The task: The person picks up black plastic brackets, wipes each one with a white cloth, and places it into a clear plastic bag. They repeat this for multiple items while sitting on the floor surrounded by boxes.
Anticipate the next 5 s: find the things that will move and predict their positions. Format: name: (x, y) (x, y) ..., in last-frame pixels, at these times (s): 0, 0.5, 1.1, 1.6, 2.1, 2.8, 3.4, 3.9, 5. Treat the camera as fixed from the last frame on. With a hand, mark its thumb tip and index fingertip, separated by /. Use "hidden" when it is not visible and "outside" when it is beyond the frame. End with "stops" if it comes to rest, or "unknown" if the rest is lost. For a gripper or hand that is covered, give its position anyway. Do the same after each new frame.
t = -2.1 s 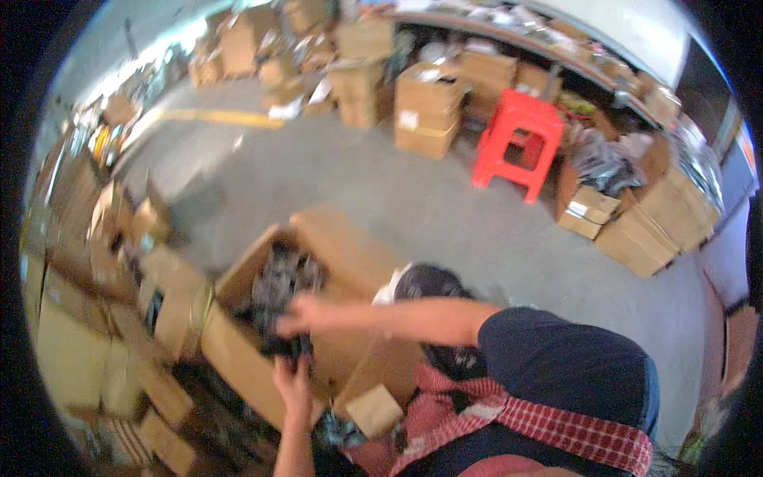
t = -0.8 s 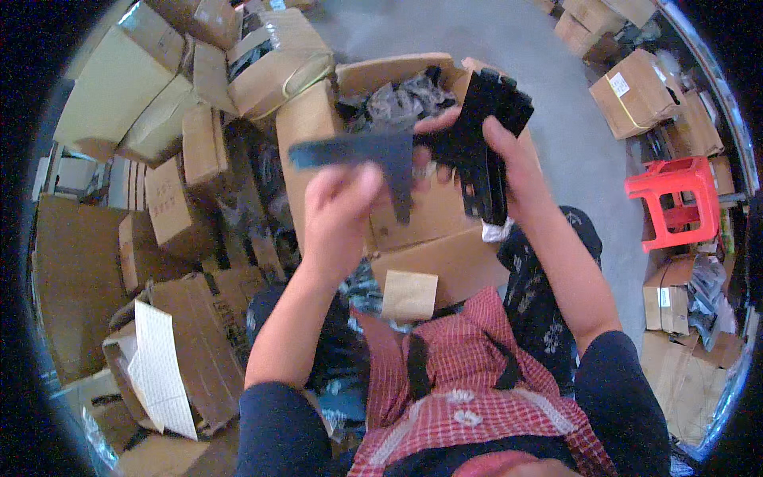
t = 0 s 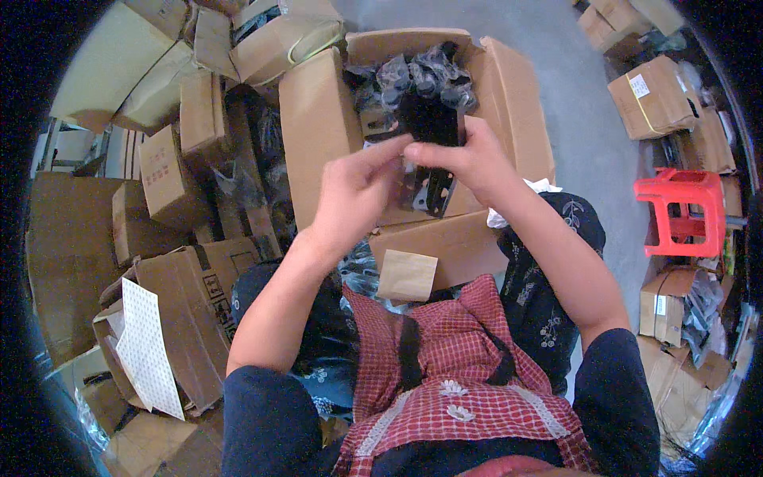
stack of black plastic brackets: (429, 137) (420, 150) (414, 168) (405, 129) (383, 147) (343, 149) (311, 186) (283, 171) (292, 151)
left hand: (393, 164)/(404, 140) (435, 162)/(428, 126) (410, 144)/(414, 143) (353, 108)/(389, 119) (365, 121)/(393, 120) (328, 128)/(344, 125) (294, 171)/(318, 156) (265, 159)/(282, 149) (268, 138)/(287, 126)
right hand: (410, 154)/(410, 137) (421, 178)/(404, 145) (422, 168)/(413, 165) (418, 143)/(413, 150) (426, 140)/(427, 145) (591, 291)/(591, 271) (567, 299)/(566, 280) (648, 279)/(648, 211) (415, 203)/(413, 168)

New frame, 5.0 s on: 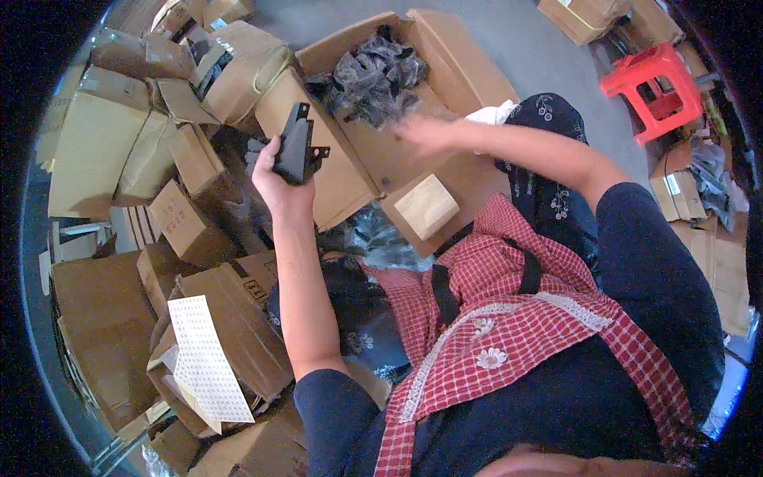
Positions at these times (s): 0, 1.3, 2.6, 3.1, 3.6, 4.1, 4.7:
stack of black plastic brackets: (294, 148) (316, 152) (347, 146) (347, 146) (343, 143) (342, 143) (363, 142)
sticker sheet with yellow backing: (427, 206) (375, 82) (389, 111) (391, 117) (394, 122) (410, 139) (413, 146)
left hand: (271, 143)/(283, 131) (308, 139)/(327, 121) (356, 144)/(352, 129) (354, 146)/(349, 132) (346, 137)/(348, 129) (352, 136)/(347, 108) (371, 139)/(362, 129)
right hand: (413, 165)/(400, 137) (404, 94)/(392, 89) (413, 127)/(366, 80) (434, 135)/(372, 90) (411, 138)/(379, 118) (406, 121)/(391, 120) (397, 124)/(391, 119)

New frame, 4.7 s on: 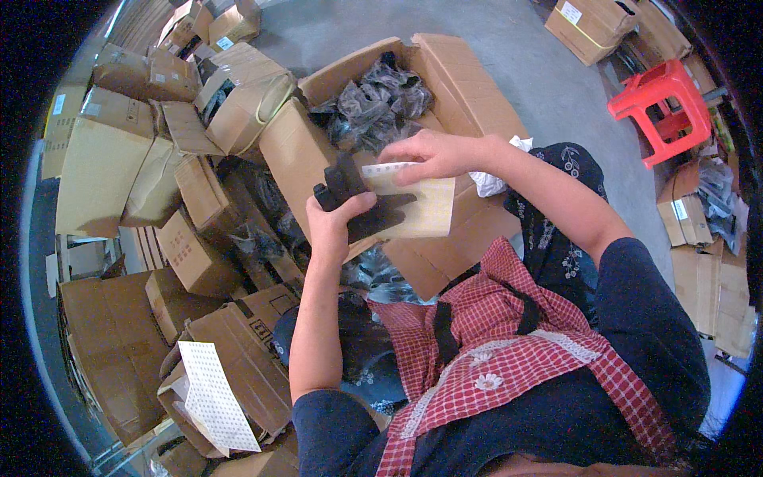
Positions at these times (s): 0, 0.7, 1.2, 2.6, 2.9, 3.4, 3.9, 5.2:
stack of black plastic brackets: (361, 200) (363, 197) (359, 201) (351, 196) (352, 193) (360, 184) (390, 193) (367, 151)
sticker sheet with yellow backing: (414, 199) (417, 200) (399, 165) (389, 176) (391, 175) (399, 179) hidden (413, 199)
left hand: (370, 199)/(360, 185) (370, 189)/(365, 178) (368, 189)/(359, 175) (364, 190)/(354, 187) (361, 190)/(353, 186) (365, 171)/(365, 169) (386, 169)/(397, 164) (373, 150)/(384, 142)
right hand: (397, 179)/(391, 170) (389, 175)/(386, 158) (394, 152)/(397, 140) (404, 147)/(402, 139) (407, 149)/(404, 141) (394, 165)/(385, 141) (390, 215)/(371, 138) (375, 136)/(369, 83)

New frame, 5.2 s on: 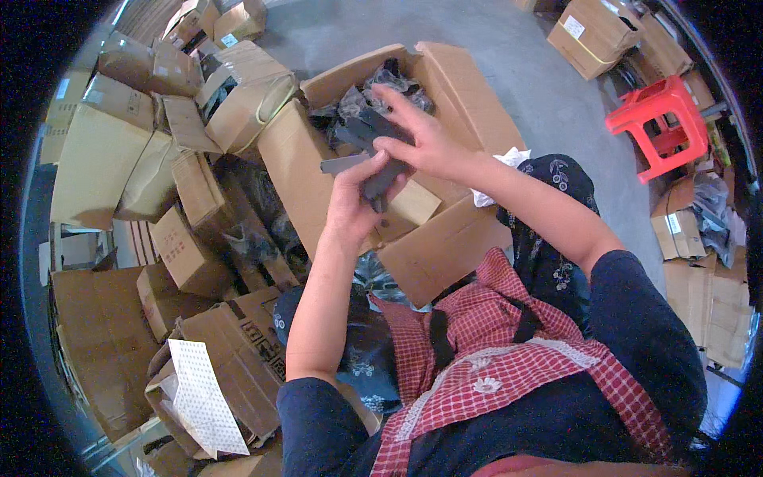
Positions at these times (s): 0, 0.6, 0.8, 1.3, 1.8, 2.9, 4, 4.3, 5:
stack of black plastic brackets: (373, 153) (367, 157) (370, 160) (375, 159) (369, 158) (374, 173) (314, 178) (292, 178) (318, 168)
sticker sheet with yellow backing: (415, 203) (415, 203) (415, 203) (415, 203) (415, 203) (415, 203) (398, 210) (368, 161) (395, 172)
left hand: (380, 153)/(389, 145) (378, 168)/(381, 154) (381, 167)/(384, 153) (387, 174)/(388, 156) (381, 177)/(381, 155) (397, 186)/(395, 164) (328, 183)/(333, 177) (305, 180)/(307, 170) (336, 185)/(329, 158)
right hand: (382, 138)/(379, 86) (401, 154)/(377, 122) (398, 151)/(378, 123) (395, 144)/(393, 88) (399, 136)/(390, 91) (398, 165)/(402, 153) (408, 204)/(410, 192) (390, 164)/(387, 153) (401, 161)/(396, 143)

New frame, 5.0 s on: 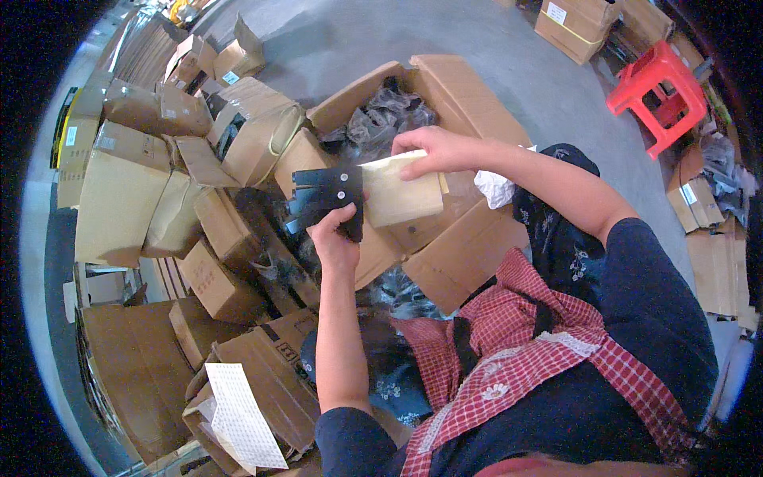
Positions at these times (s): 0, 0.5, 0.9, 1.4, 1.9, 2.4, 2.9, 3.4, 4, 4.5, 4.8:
stack of black plastic brackets: (328, 197) (331, 194) (340, 196) (340, 198) (328, 198) (351, 193) (408, 210) (400, 211) (403, 205) (404, 216) (395, 207)
sticker sheet with yellow backing: (402, 191) (399, 196) (404, 202) (399, 201) (393, 203) (438, 211) stops
left hand: (347, 211)/(337, 186) (352, 205)/(340, 186) (362, 207)/(350, 190) (361, 206)/(357, 194) (338, 202)/(338, 188) (367, 200)/(367, 187) (423, 206)/(424, 193) (418, 215)/(413, 191) (423, 212)/(416, 191) (423, 217)/(416, 189) (427, 220)/(421, 193)
right hand: (406, 180)/(399, 162) (403, 180)/(400, 169) (413, 184)/(409, 174) (412, 174)/(410, 163) (408, 175)/(400, 167) (400, 149)/(398, 150) (403, 196)/(403, 197) (412, 196)/(412, 195) (403, 188)/(399, 173) (405, 212)/(388, 199) (397, 198)/(390, 182)

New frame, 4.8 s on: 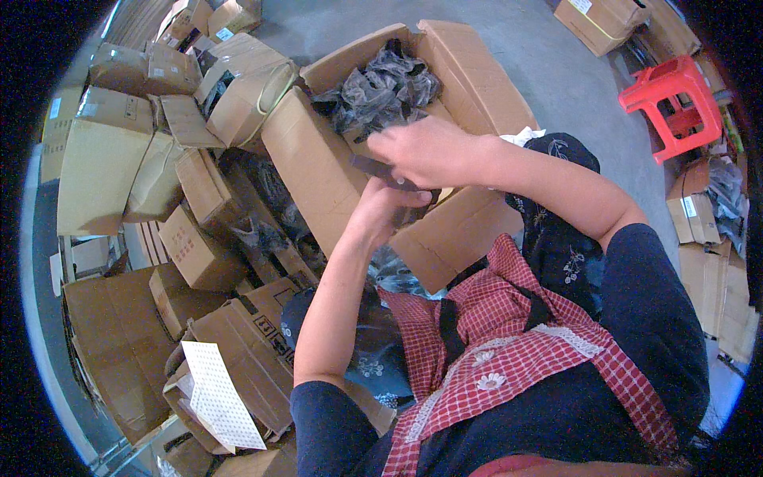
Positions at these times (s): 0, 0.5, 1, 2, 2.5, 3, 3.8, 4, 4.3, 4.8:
stack of black plastic brackets: (391, 179) (382, 169) (379, 171) (392, 153) (399, 171) (401, 171) (396, 198) (377, 188) (352, 172) (352, 169)
single black plastic bracket: hidden hidden hidden hidden hidden hidden (429, 178) (394, 142) (364, 127) (366, 132)
left hand: (425, 196)/(422, 165) (408, 188)/(405, 156) (381, 191)/(383, 143) (345, 153)/(382, 143) (394, 169)/(408, 157) (380, 170)/(402, 165) (394, 182)/(414, 184) (380, 172)/(398, 168) (358, 163)/(370, 151) (356, 163)/(369, 152)
right hand: (395, 169)/(388, 151) (399, 181)/(386, 138) (384, 189)/(380, 125) (411, 147)/(412, 149) (407, 145)/(375, 130) (395, 144)/(371, 137) (413, 151)/(407, 144) (406, 110)/(411, 106) (397, 105)/(397, 105) (392, 112)/(391, 110)

